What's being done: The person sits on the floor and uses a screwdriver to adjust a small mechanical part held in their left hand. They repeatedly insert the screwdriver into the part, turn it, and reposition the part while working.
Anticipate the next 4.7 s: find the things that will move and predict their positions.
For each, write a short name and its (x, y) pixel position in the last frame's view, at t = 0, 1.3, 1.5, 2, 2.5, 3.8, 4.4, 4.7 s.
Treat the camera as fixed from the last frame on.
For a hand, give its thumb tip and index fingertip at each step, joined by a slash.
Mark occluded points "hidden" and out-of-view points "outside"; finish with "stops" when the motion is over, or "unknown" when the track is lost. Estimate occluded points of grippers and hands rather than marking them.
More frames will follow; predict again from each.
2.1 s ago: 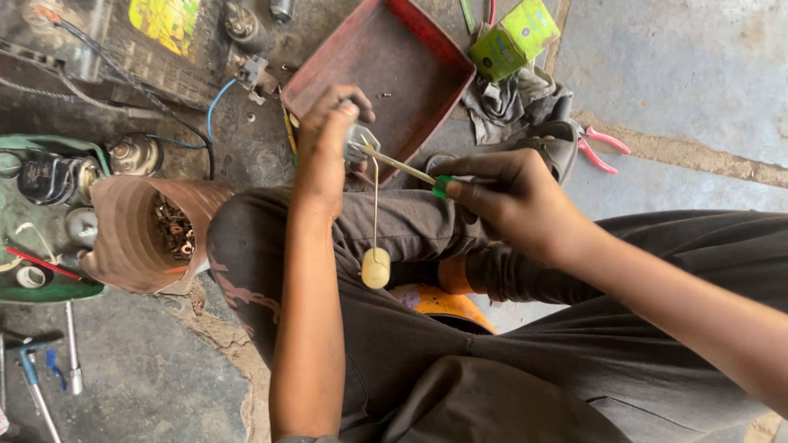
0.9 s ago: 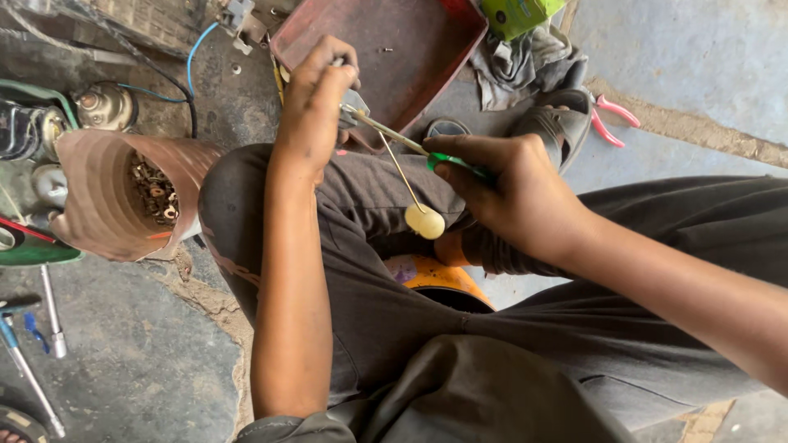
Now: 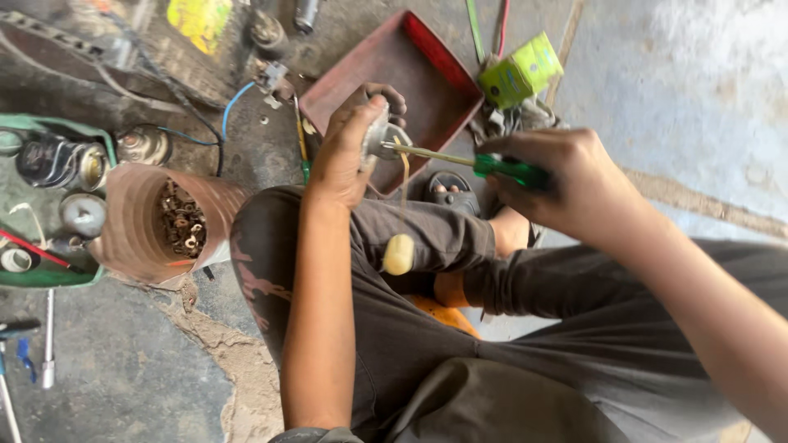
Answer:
green-handled screwdriver: (477, 164) (440, 211) (443, 217) (447, 205) (475, 169) (471, 178) (455, 220) (453, 230)
round metal sender flange: (377, 139) (369, 174) (365, 175) (362, 163) (385, 156) (380, 158) (362, 203) (361, 205)
wire arm with cream float and metal cap: (404, 203) (397, 231) (397, 231) (398, 219) (406, 210) (401, 214) (393, 248) (390, 251)
left hand: (374, 99)/(389, 103) (383, 148)/(369, 153) (379, 149)/(367, 156) (381, 130)/(372, 139) (393, 114)/(388, 125) (389, 120)/(385, 133) (375, 172)/(366, 178) (374, 177)/(361, 183)
right hand: (489, 184)/(479, 151) (473, 247)/(443, 206) (455, 232)/(440, 205) (459, 221)/(443, 202) (500, 190)/(473, 170) (510, 202)/(462, 183) (477, 267)/(440, 216) (474, 278)/(441, 226)

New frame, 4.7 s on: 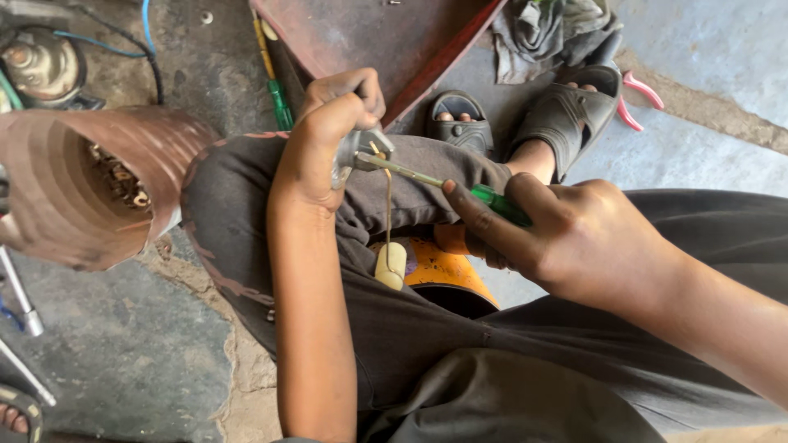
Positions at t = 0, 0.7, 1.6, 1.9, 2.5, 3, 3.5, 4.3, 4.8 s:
green-handled screwdriver: (467, 192) (466, 207) (462, 201) (470, 181) (505, 96) (506, 114) (555, 102) (571, 87) (588, 74)
round metal sender flange: (351, 155) (359, 154) (345, 154) (345, 150) (362, 83) (373, 104) (398, 118) (402, 129) (410, 133)
wire arm with cream float and metal cap: (389, 213) (396, 215) (392, 213) (392, 210) (403, 151) (421, 176) (435, 191) (445, 203) (449, 205)
left hand: (366, 117)/(349, 124) (375, 124)/(357, 133) (366, 117)/(345, 123) (365, 104)/(351, 114) (341, 9)/(349, 32) (338, 41)/(358, 61) (379, 51)/(398, 72) (386, 60)/(405, 75) (399, 63)/(417, 73)
right hand: (488, 248)/(453, 190) (504, 254)/(454, 196) (490, 225)/(456, 183) (492, 217)/(443, 180) (550, 86)/(583, 65) (630, 42)/(664, 38) (679, 80)/(725, 19) (775, 78)/(766, 35) (748, 89)/(691, 36)

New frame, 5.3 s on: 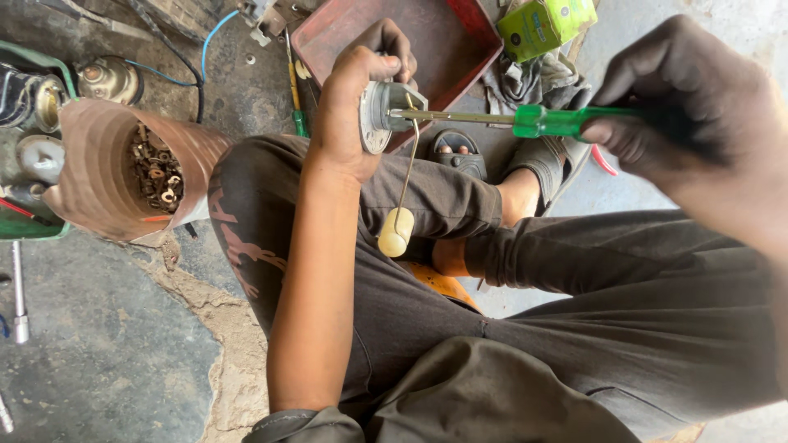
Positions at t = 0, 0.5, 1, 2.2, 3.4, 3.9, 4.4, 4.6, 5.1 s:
green-handled screwdriver: (529, 121) (549, 104) (554, 83) (560, 82) (570, 84) (574, 84) (572, 84) (569, 68) (573, 71)
round metal sender flange: (379, 114) (392, 105) (412, 105) (423, 106) (431, 105) (430, 102) stops
wire arm with cream float and metal cap: (409, 172) (430, 166) (447, 167) (457, 166) (465, 164) (469, 162) stops
left hand: (392, 62)/(396, 68) (397, 51)/(405, 56) (408, 53)/(422, 54) (417, 67)/(439, 50) (424, 61)/(446, 44) (424, 59)/(445, 39) stops
right hand: (609, 126)/(631, 97) (646, 89)/(674, 66) (682, 62)/(686, 13) (648, 78)/outside (674, 39)/outside (679, 37)/outside (670, 57)/outside (654, 69)/outside (669, 59)/outside

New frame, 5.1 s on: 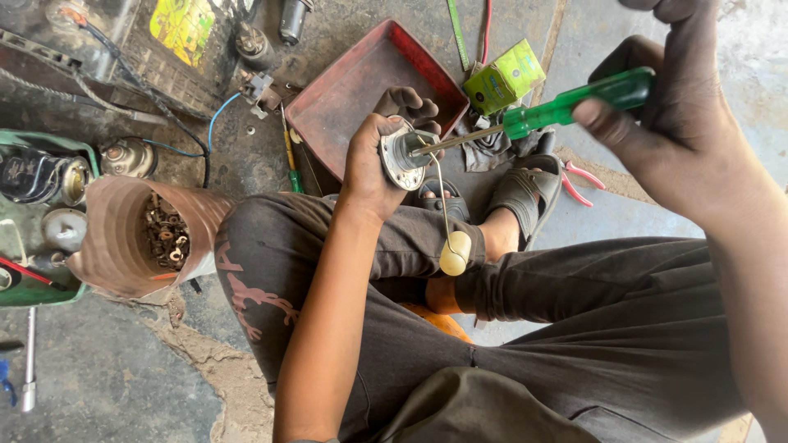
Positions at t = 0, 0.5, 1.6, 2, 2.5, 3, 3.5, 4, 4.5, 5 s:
green-handled screwdriver: (517, 123) (513, 121) (499, 136) (472, 240) (472, 217) (472, 195) (473, 175) (486, 157) (543, 36) (490, 113)
round metal sender flange: (404, 154) (401, 151) (398, 155) (410, 160) (394, 148) (387, 142) (415, 166) (404, 170) (384, 137) (393, 146)
wire arm with cream float and metal cap: (443, 201) (443, 196) (437, 201) (439, 208) (437, 188) (431, 184) (424, 216) (432, 220) (427, 187) (421, 198)
left hand: (396, 120)/(413, 100) (392, 117)/(409, 99) (383, 124)/(399, 106) (396, 128)/(413, 114) (375, 115)/(385, 107) (362, 109)/(373, 101) (415, 123)/(435, 96) (402, 101)/(415, 120) (360, 99)/(385, 98) (382, 113)/(391, 96)
right hand: (592, 108)/outside (597, 85)/outside (563, 116)/(591, 28) (487, 173)/(491, 112) (472, 260)/(448, 217) (482, 232)/(472, 203) (453, 152)/(454, 164) (474, 162)/(467, 132) (644, 5)/(614, 23) (568, 80)/(570, 77)

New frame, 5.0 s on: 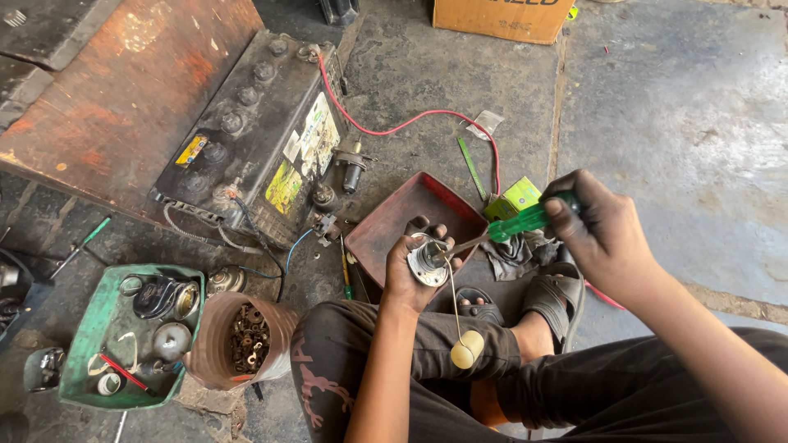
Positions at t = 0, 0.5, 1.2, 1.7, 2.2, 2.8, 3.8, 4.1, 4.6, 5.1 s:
green-handled screwdriver: (499, 230) (497, 228) (499, 230) (488, 236) (492, 235) (496, 228) (496, 237) (501, 244) stops
right hand: (552, 204)/(556, 201) (547, 207)/(552, 201) (547, 203)/(553, 201) (538, 216)/(540, 204) (546, 219)/(547, 202) (549, 209)/(548, 199) (541, 228)/(544, 196) (549, 226)/(541, 198) (547, 229)/(535, 217) (536, 241)/(529, 206)

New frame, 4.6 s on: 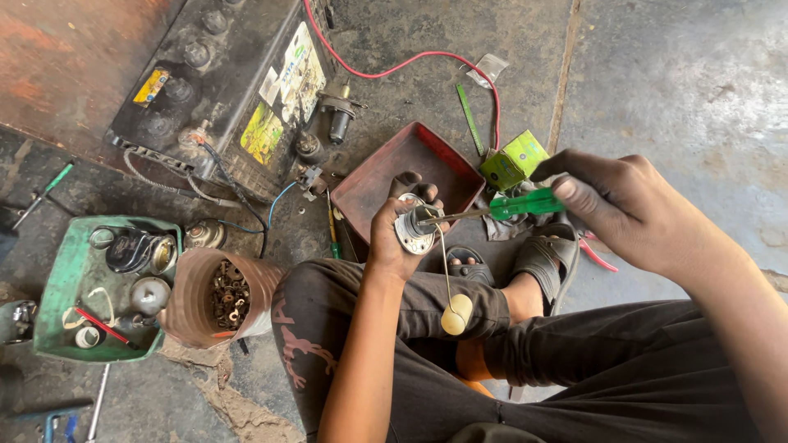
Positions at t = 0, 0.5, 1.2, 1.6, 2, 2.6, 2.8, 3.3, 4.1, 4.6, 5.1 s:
green-handled screwdriver: (500, 208) (496, 207) (501, 205) (497, 205) (501, 209) (504, 202) (507, 201) (501, 211) (513, 318) (503, 317) (523, 260)
round metal sender flange: (415, 224) (407, 224) (410, 225) (409, 229) (408, 228) (410, 226) (412, 225) (413, 223) (424, 239) (399, 225) (401, 216)
wire arm with cream float and metal cap: (446, 267) (441, 266) (445, 266) (442, 271) (443, 269) (448, 266) (449, 266) (447, 244) (462, 285) (443, 278) (457, 218)
left hand: (409, 202)/(414, 181) (405, 202)/(410, 181) (403, 202)/(408, 179) (407, 209)/(413, 182) (406, 209)/(411, 182) (406, 203)/(411, 178) (409, 202)/(413, 178) (401, 196)/(412, 175) (400, 213)/(422, 199) (374, 207)/(390, 180) (381, 198)/(385, 178)
right hand: (551, 189)/(539, 174) (538, 202)/(533, 163) (552, 181)/(545, 122) (544, 196)/(540, 158) (556, 205)/(555, 149) (553, 191)/(582, 124) (560, 182)/(568, 138) (573, 169)/(567, 176) (451, 295)/(433, 267) (431, 294)/(421, 265) (457, 222)/(458, 202)

